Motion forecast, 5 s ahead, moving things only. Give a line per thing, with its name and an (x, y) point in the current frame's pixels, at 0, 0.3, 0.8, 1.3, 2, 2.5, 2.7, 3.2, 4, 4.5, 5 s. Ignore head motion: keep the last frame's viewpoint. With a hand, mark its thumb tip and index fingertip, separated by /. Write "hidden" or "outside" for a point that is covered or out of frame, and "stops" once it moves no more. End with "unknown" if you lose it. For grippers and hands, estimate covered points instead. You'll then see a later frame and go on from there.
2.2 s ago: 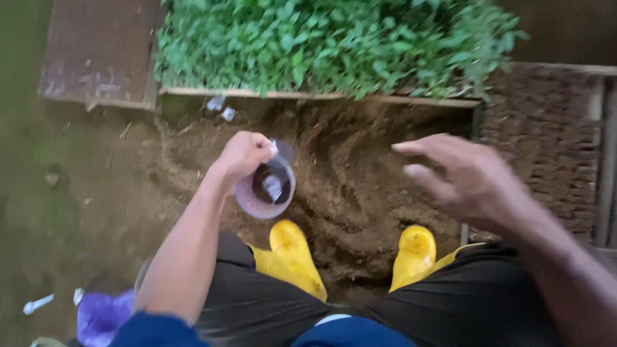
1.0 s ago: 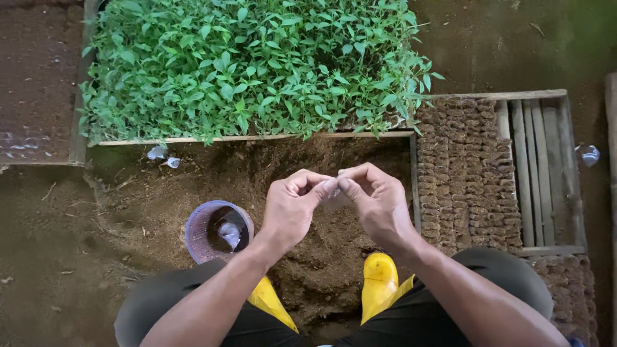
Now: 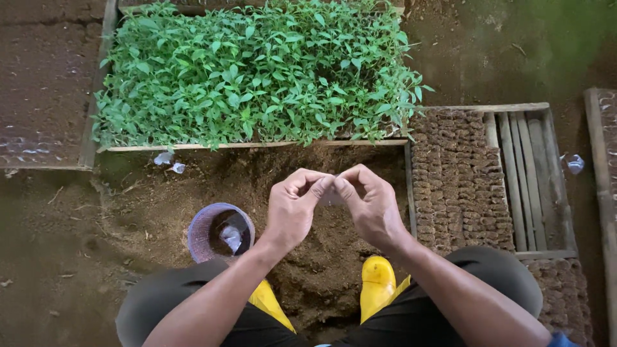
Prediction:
small clear plastic seedling bag: (333, 192) (331, 193) (327, 189) (327, 181) (329, 182) (327, 183) (329, 181) (328, 180) (246, 147) (238, 143) (267, 157)
left hand: (334, 179)/(337, 180) (337, 177)/(335, 197) (334, 176)/(328, 183) (304, 164)/(325, 173) (324, 186)/(331, 175) (330, 176)/(327, 180) (330, 174)/(329, 178) (320, 174)/(332, 173) (247, 165)/(249, 144) (238, 166)/(237, 146) (267, 181)/(269, 158)
right hand: (336, 180)/(335, 187) (337, 178)/(333, 200) (339, 175)/(332, 182) (340, 174)/(332, 187) (335, 177)/(331, 194) (334, 181)/(331, 181) (337, 177)/(336, 182) (339, 176)/(339, 177) (294, 199)/(296, 175) (280, 239)/(283, 226) (294, 199)/(298, 221)

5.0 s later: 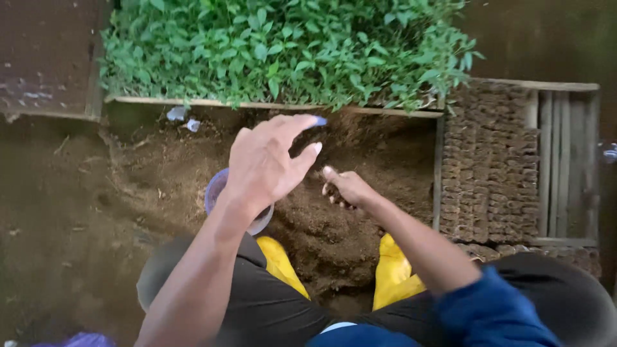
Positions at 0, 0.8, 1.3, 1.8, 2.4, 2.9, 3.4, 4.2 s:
small clear plastic seedling bag: (316, 121) (376, 184) (376, 186) (376, 187) (359, 168) (366, 155) (363, 168) (350, 167)
left hand: (316, 149)/(316, 123) (375, 216)/(380, 192) (376, 215)/(383, 192) (380, 215)/(379, 196) (361, 186)/(370, 169) (355, 187)/(352, 144) (372, 185)/(378, 150) (363, 179)/(372, 157)
right hand: (323, 170)/(324, 194) (420, 120)/(409, 157) (418, 125)/(400, 165) (408, 134)/(381, 143) (361, 180)/(346, 153) (367, 171)/(361, 153) (368, 182)/(359, 157) (400, 169)/(352, 167)

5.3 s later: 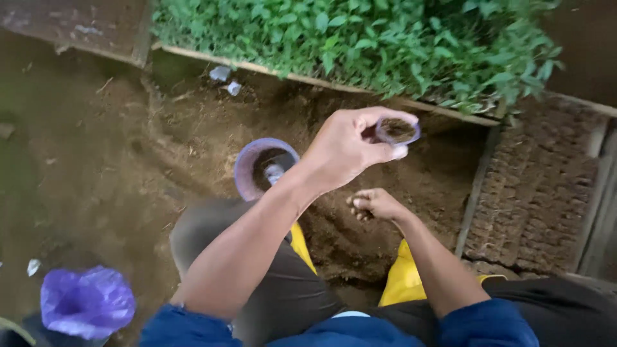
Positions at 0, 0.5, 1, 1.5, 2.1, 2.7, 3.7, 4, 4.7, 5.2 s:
small clear plastic seedling bag: (397, 130) (398, 144) (413, 177) (422, 184) (406, 159) (398, 165) (394, 163) (392, 164) (404, 165) (397, 171)
left hand: (405, 156)/(412, 122) (405, 169)/(415, 137) (420, 200)/(427, 174) (433, 206)/(428, 196) (421, 181)/(422, 172) (420, 191)/(425, 178) (418, 184)/(419, 179) (418, 186)/(421, 176) (421, 194)/(432, 147) (401, 182)/(411, 111)
right hand: (353, 205)/(350, 205) (422, 152)/(408, 165) (523, 114)/(497, 159) (496, 127)/(461, 175) (461, 189)/(422, 150) (433, 202)/(413, 156) (429, 206)/(413, 160) (425, 207)/(409, 159) (473, 194)/(464, 125) (439, 179)/(431, 166)

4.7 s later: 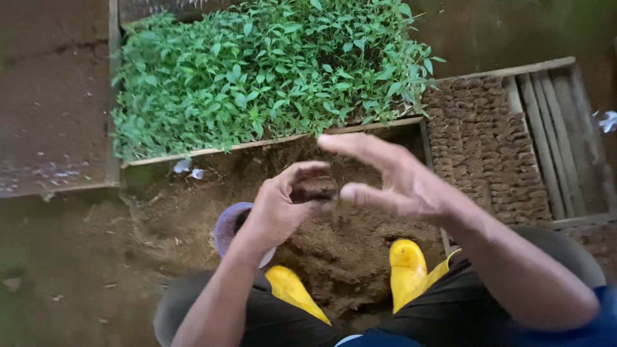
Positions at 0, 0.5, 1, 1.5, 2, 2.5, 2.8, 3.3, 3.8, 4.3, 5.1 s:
small clear plastic seedling bag: (314, 191) (316, 197) (499, 101) (522, 112) (509, 117) (510, 116) (520, 111) hidden hidden hidden hidden
small clear plastic seedling bag: hidden hidden hidden hidden hidden hidden hidden hidden hidden (262, 238) (251, 222)
left hand: (334, 209)/(330, 168) (327, 204)/(311, 147) (338, 187)/(316, 143) (308, 192)/(299, 165) (323, 185)/(314, 164) (322, 186)/(312, 166) (323, 174)/(319, 169) (271, 178)/(264, 152) (248, 222)/(243, 233) (254, 221)/(254, 223) (231, 224)/(237, 226)
right hand: (345, 197)/(322, 150) (345, 192)/(334, 184) (501, 108)/(496, 117) (533, 112)/(529, 112) (526, 123)/(505, 109) (518, 129)/(504, 111) (533, 116)/(520, 105) (449, 122)/(438, 96) (371, 232)/(343, 209) (364, 213)/(348, 192) (372, 217)/(356, 193)

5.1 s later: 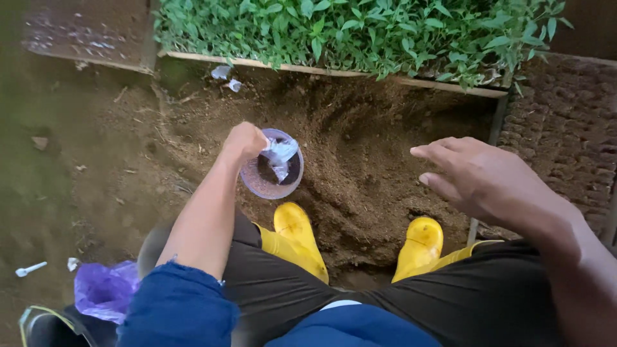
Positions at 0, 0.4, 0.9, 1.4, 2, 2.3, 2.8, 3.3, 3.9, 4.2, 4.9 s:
small clear plastic seedling bag: (279, 151) (275, 141) (371, 131) (396, 115) (390, 123) (392, 127) (400, 134) (397, 134) (400, 132) stops
left hand: (258, 147)/(263, 151) (265, 137)/(267, 142) (365, 124)/(370, 122) (392, 121)/(391, 113) (387, 111)/(389, 105) (395, 116)/(396, 113) (401, 121)/(400, 130) (404, 117)/(403, 128) (404, 111)/(404, 124) (403, 115)/(410, 111) (402, 121)/(399, 117)
right hand: (424, 182)/(412, 150) (429, 163)/(420, 141) (387, 139)/(382, 126) (403, 120)/(400, 119) (397, 124)/(396, 126) (399, 120)/(396, 115) (402, 121)/(397, 130) (407, 119)/(403, 128) (405, 117)/(397, 131) (407, 115)/(398, 121) (412, 114)/(405, 122)

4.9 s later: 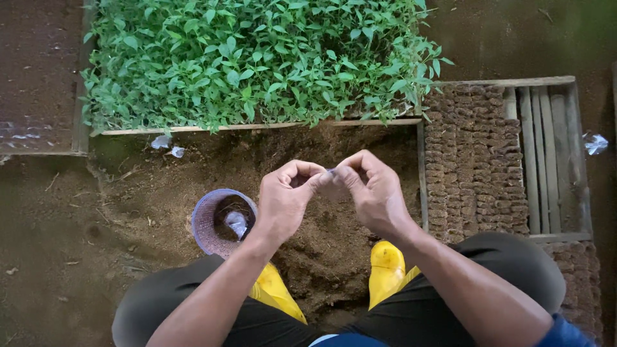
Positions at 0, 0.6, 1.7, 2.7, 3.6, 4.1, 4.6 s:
left hand: (330, 174)/(327, 171) (330, 171)/(328, 177) (324, 168)/(328, 169) (330, 175)/(335, 168) (322, 167)/(330, 167) (338, 181)/(331, 185) (333, 175)/(334, 181)
right hand: (336, 167)/(332, 175) (335, 167)/(333, 181) (330, 176)/(327, 178) (332, 175)/(330, 177) (328, 179)/(327, 182) (337, 170)/(325, 169) (341, 164)/(333, 171)

